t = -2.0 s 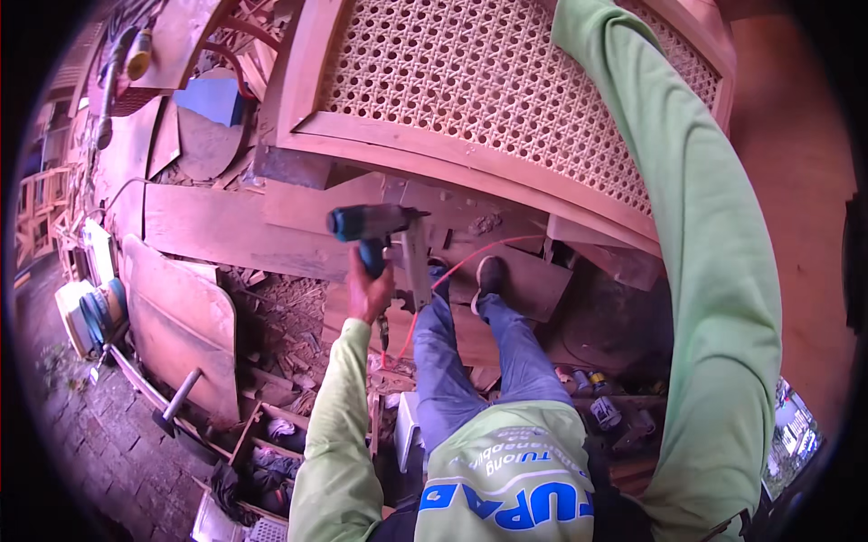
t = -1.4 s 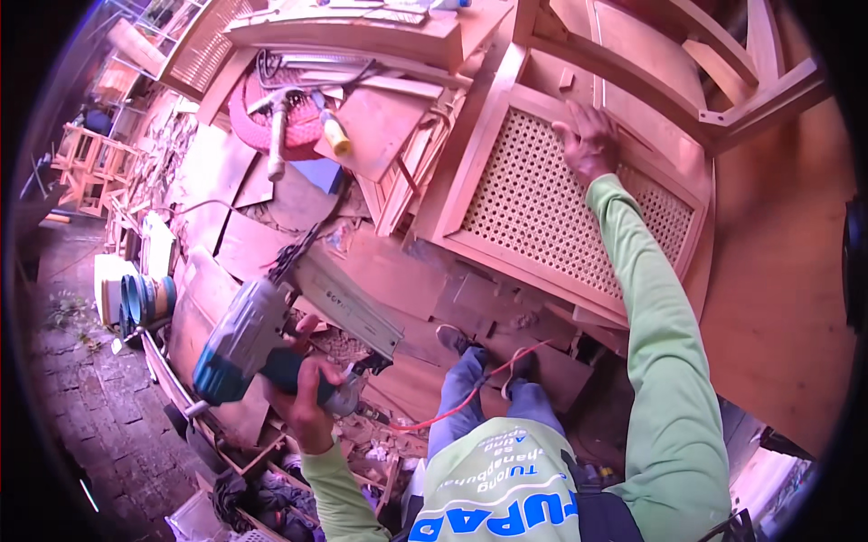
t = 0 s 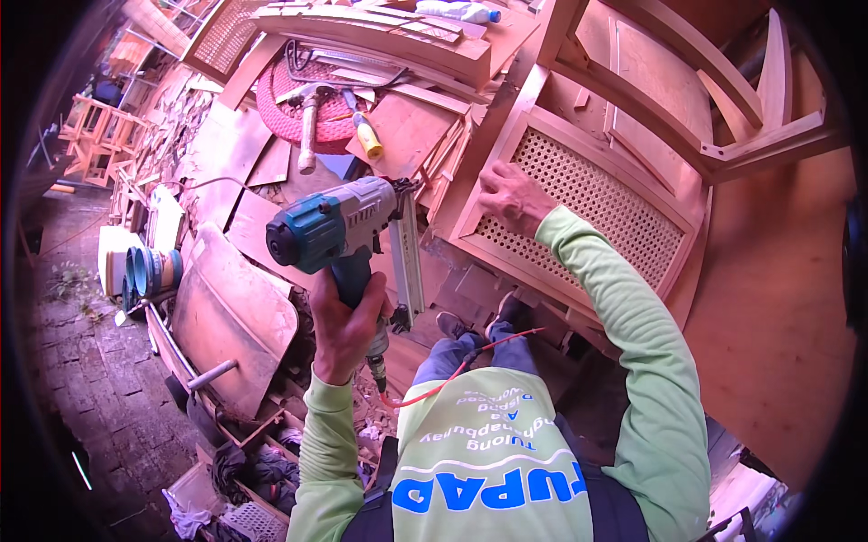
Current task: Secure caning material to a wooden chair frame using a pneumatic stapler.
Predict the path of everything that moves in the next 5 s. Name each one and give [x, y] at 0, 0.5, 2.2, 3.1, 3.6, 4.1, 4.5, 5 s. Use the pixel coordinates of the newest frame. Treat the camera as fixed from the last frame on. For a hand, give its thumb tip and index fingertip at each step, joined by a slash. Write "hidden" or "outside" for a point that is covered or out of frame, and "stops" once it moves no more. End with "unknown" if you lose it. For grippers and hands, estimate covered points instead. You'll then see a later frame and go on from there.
teal and silver pneumatic stapler: [353, 241] [347, 264] [349, 298] [377, 295] [393, 292] [385, 281] [372, 283] [373, 275]
left hand: [378, 280]/[363, 257] [373, 299]/[357, 285] [370, 323]/[353, 312] [412, 335]/[395, 315] [415, 331]/[396, 305] [411, 314]/[396, 298] [400, 311]/[383, 300] [400, 304]/[385, 295]
right hand: [487, 211]/[491, 204] [491, 206]/[480, 177] [392, 157]/[383, 147] [477, 213]/[477, 186] [452, 186]/[480, 182] [447, 175]/[476, 176] [540, 145]/[547, 136] [554, 154]/[561, 143]

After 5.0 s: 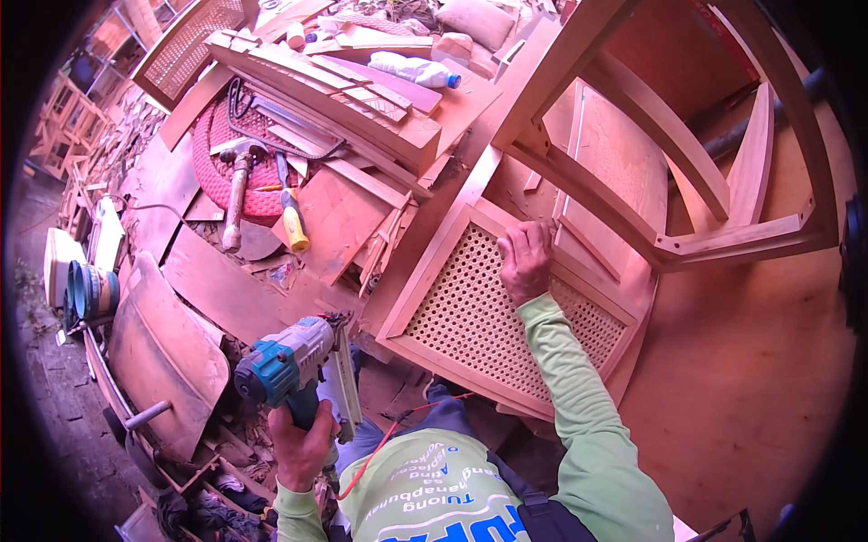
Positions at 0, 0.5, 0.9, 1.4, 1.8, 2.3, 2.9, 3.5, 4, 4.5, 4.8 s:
teal and silver pneumatic stapler: [300, 371] [295, 370] [294, 377] [301, 378] [314, 374] [353, 357] [352, 352] [355, 350] [348, 348] [361, 348] [347, 346]
left hand: [327, 404]/[312, 392] [324, 405]/[304, 384] [322, 410]/[307, 397] [335, 416]/[312, 391] [344, 416]/[327, 396] [373, 400]/[357, 374] [369, 393]/[358, 371] [371, 394]/[358, 374] [357, 383]/[354, 357] [373, 388]/[368, 367] [362, 390]/[356, 366]
right hand: [500, 241]/[509, 231] [428, 298]/[419, 291] [431, 305]/[422, 301] [428, 298]/[422, 291] [422, 300]/[407, 276] [411, 298]/[398, 277] [427, 323]/[430, 307] [433, 359]/[441, 355] [426, 357]/[434, 351] [439, 361]/[446, 356] [433, 359]/[441, 354]

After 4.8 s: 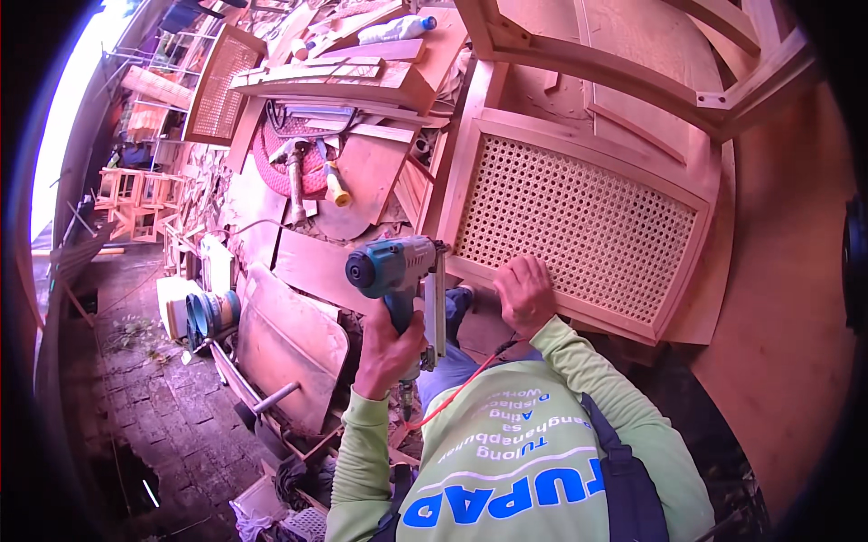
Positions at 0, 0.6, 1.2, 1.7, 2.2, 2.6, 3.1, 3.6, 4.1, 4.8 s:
teal and silver pneumatic stapler: [400, 278] [402, 279] [406, 271] [421, 242] [406, 267] [401, 289] [402, 282] [410, 278] [391, 279] [399, 281]
left hand: [418, 316]/[412, 295] [424, 317]/[415, 298] [424, 308]/[415, 284] [431, 298]/[414, 265] [423, 311]/[411, 278] [423, 323]/[416, 299] [411, 319]/[413, 291] [411, 315]/[415, 294] [403, 324]/[398, 295] [410, 329]/[402, 294]

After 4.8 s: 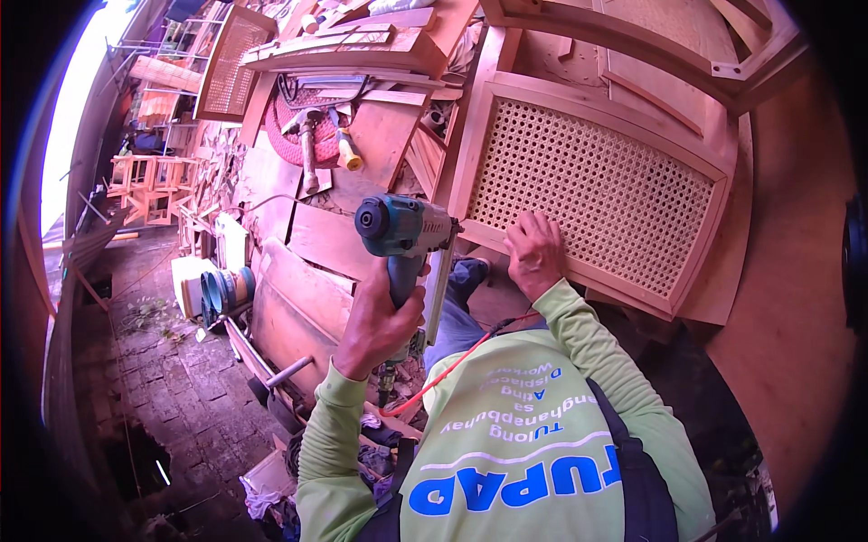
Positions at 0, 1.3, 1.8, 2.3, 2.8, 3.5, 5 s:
teal and silver pneumatic stapler: [410, 243] [382, 266] [398, 259] [418, 244] [427, 228] [444, 209] [355, 261]
left hand: [421, 292]/[413, 257] [402, 313]/[383, 273] [413, 306]/[406, 275] [429, 290]/[426, 262] [432, 279]/[429, 246] [446, 257]/[444, 223] [380, 301]/[363, 270]
right hand: [508, 243]/[514, 240] [523, 268]/[491, 232] [512, 255]/[508, 227] [502, 255]/[502, 230] [504, 256]/[501, 233] [501, 256]/[499, 234] [517, 262]/[495, 235]

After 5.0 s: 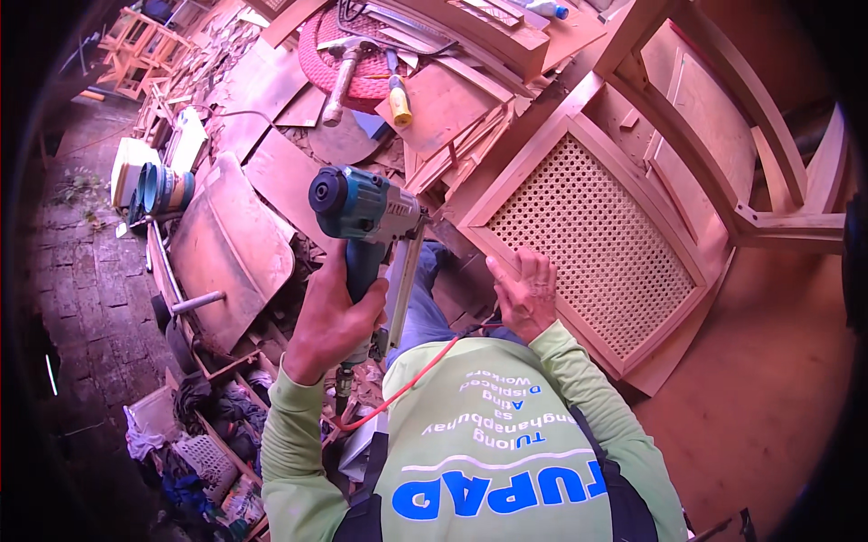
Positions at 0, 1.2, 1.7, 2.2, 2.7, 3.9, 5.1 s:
teal and silver pneumatic stapler: [372, 228] [425, 184] [437, 172] [536, 109] [550, 113] [547, 123] [460, 181]
left hand: [385, 283]/[374, 241] [431, 237]/[424, 202] [448, 227]/[438, 196] [513, 161]/[511, 138] [521, 154]/[521, 130] [519, 171]/[523, 149] [449, 231]/[452, 198]
right hand: [503, 285]/[497, 254] [542, 145]/[590, 140] [538, 145]/[588, 134] [522, 152]/[587, 116] unknown

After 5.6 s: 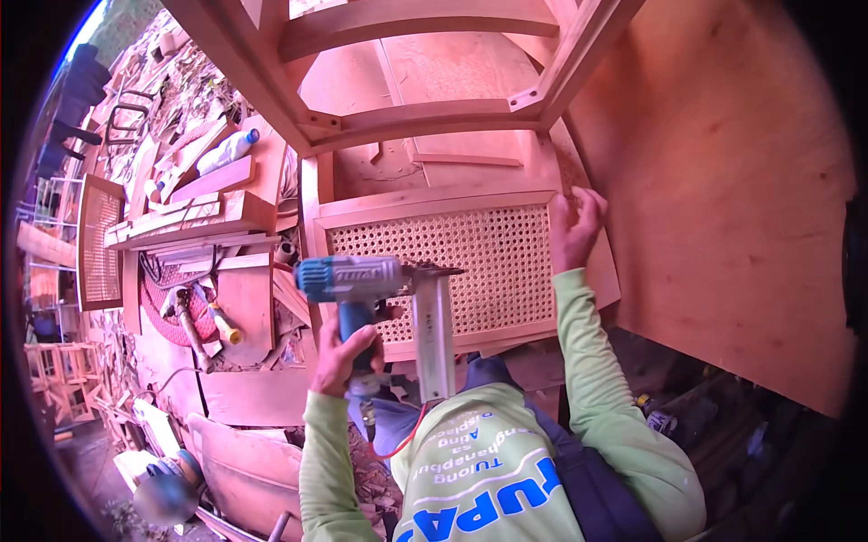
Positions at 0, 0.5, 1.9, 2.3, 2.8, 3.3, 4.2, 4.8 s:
teal and silver pneumatic stapler: [377, 294] [411, 277] stops
left hand: [370, 331]/[369, 314] [399, 300]/[381, 294] [430, 219]/[426, 198] [418, 218]/[418, 201] [460, 193]/[452, 160] [543, 273]/[557, 265] [544, 270]/[549, 269] [543, 270]/[547, 267]
right hand: [555, 199]/[571, 191] [516, 221]/[528, 200] [466, 212]/[475, 178] [461, 213]/[469, 179] [447, 218]/[457, 186] [434, 218]/[451, 184] stops

